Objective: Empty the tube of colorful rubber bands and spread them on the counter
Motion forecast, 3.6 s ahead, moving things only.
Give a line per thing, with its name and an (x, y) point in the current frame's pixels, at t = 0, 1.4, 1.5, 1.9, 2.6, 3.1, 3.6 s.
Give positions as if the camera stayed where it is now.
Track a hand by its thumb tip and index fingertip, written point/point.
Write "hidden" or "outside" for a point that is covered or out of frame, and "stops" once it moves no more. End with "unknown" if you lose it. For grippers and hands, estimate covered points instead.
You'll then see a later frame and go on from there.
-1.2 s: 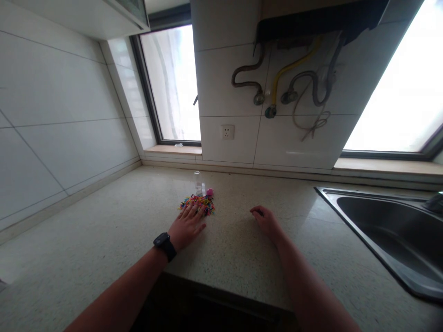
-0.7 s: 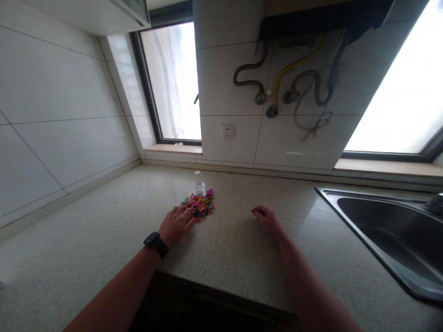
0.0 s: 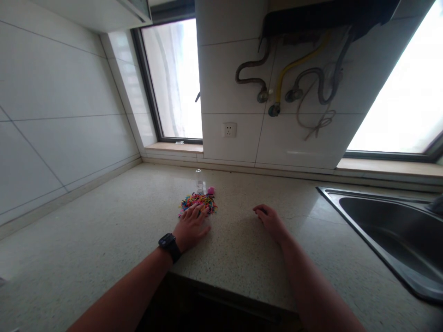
left hand: (208, 227)/(209, 210) (236, 260)/(240, 235) (235, 259)/(240, 234) (235, 260)/(239, 236) (249, 239)/(253, 237) (258, 223)/(263, 224) (250, 222)/(252, 223)
right hand: (256, 211)/(253, 210) (257, 211)/(254, 210) (257, 211)/(254, 210) (256, 213)/(253, 212) (249, 227)/(246, 223) (248, 216)/(241, 213) (244, 210)/(235, 210)

